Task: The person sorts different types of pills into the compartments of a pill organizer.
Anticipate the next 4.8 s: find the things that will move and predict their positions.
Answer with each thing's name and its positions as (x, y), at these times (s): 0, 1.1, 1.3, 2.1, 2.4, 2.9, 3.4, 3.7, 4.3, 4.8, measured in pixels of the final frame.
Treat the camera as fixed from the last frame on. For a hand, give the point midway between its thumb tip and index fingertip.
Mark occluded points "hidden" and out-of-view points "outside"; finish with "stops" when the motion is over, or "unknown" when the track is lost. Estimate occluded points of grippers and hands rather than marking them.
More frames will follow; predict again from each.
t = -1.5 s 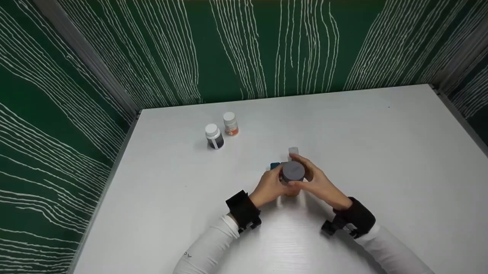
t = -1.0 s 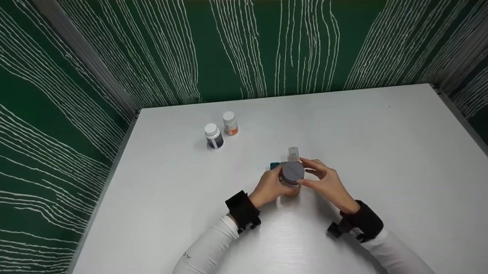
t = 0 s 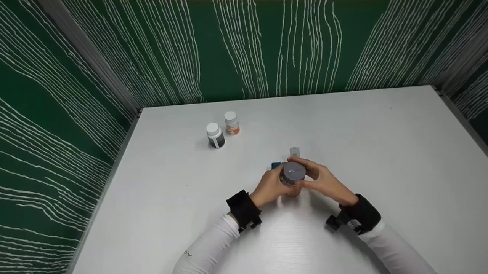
large amber pill jar: (291, 182) (292, 182) (292, 183) (292, 183) (292, 182) (292, 182) (292, 182) (319, 162) (396, 139) (399, 141)
gray jar lid: (294, 172) (294, 172) (294, 172) (294, 172) (294, 171) (294, 171) (294, 171) (327, 150) (407, 126) (411, 128)
left hand: (305, 174) (305, 174) (305, 174) (304, 174) (305, 174) (304, 174) (303, 174) (285, 169) (264, 166) (267, 168)
right hand: (303, 169) (299, 169) (306, 171) (299, 170) (301, 170) (301, 169) (302, 170) (333, 150) (413, 125) (419, 126)

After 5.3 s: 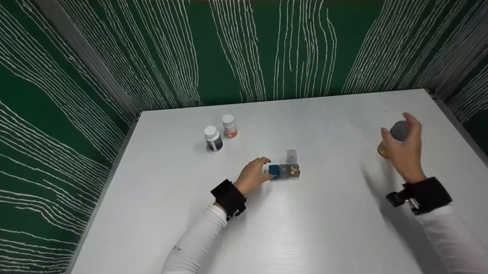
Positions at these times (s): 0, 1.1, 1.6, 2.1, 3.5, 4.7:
left hand: (281, 167) (291, 173) (290, 173) (289, 166) (286, 171) (277, 149)
right hand: (401, 121) (306, 153) (304, 175) (307, 175) (292, 172) (308, 150)

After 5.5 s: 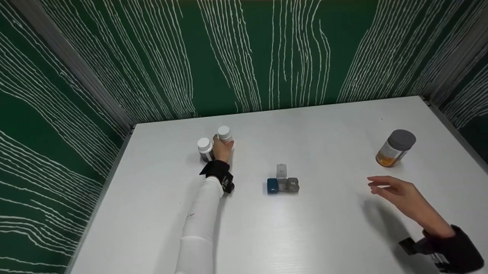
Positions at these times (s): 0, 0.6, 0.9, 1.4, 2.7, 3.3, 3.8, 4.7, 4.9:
white pill bottle with orange label: (226, 139) (243, 149) (268, 174) (285, 202) stops
white bottle cap: (224, 132) (242, 139) (267, 164) (285, 192) stops
left hand: (235, 136) (254, 146) (279, 170) (297, 195) stops
right hand: (379, 182) (361, 184) (339, 185) (295, 193) stops

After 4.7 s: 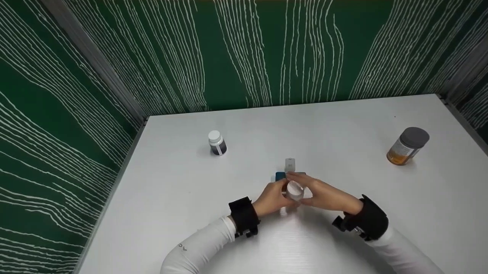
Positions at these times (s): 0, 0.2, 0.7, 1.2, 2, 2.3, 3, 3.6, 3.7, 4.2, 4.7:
white pill bottle with orange label: (294, 198) (294, 197) (294, 197) (294, 197) (295, 193) (295, 193) (295, 193) (302, 177) (302, 175) (307, 172) (303, 174)
white bottle cap: (295, 188) (296, 187) (295, 187) (294, 187) (314, 170) (333, 167) (341, 169) stops
left hand: (307, 191) (308, 192) (308, 190) (308, 191) (307, 193) (307, 193) (307, 191) (314, 177) (312, 175) (293, 182) (294, 183)
right hand: (302, 187) (300, 186) (301, 185) (300, 187) (320, 170) (339, 165) (347, 167) (310, 178) (312, 176) (318, 172) (316, 170)

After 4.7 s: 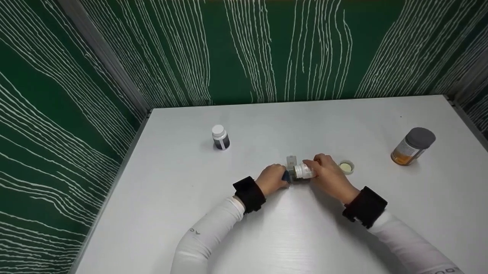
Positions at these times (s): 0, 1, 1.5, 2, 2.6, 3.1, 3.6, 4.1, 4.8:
white pill bottle with orange label: (306, 171) (301, 169) (301, 170) (310, 167) (319, 178) (322, 185) (320, 190) stops
white bottle cap: (346, 167) (346, 167) (346, 167) (346, 167) (346, 167) (346, 167) (346, 167) (343, 166) (332, 164)
left hand: (297, 180) (296, 180) (296, 181) (296, 180) (297, 181) (297, 181) (304, 179) (329, 187) (331, 189)
right hand: (320, 168) (315, 164) (314, 163) (322, 166) (327, 178) (330, 186) (332, 188) (350, 166) (338, 163)

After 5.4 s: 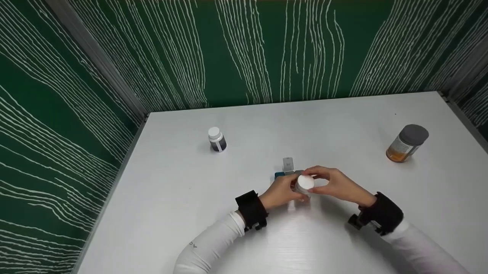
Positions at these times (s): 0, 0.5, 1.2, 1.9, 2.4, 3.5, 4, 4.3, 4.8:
white pill bottle with orange label: (303, 190) (300, 189) (300, 189) (300, 189) (299, 189) (300, 189) (300, 189) (307, 188) (357, 142)
white bottle cap: (306, 182) (302, 181) (301, 181) (301, 180) (301, 180) (300, 181) (300, 181) (310, 180) (363, 132)
left hand: (317, 186) (315, 186) (314, 185) (313, 185) (315, 186) (313, 187) (313, 187) (313, 185) (298, 177)
right hand: (315, 181) (307, 183) (307, 178) (309, 176) (307, 180) (309, 183) (309, 184) (317, 179) (368, 132)

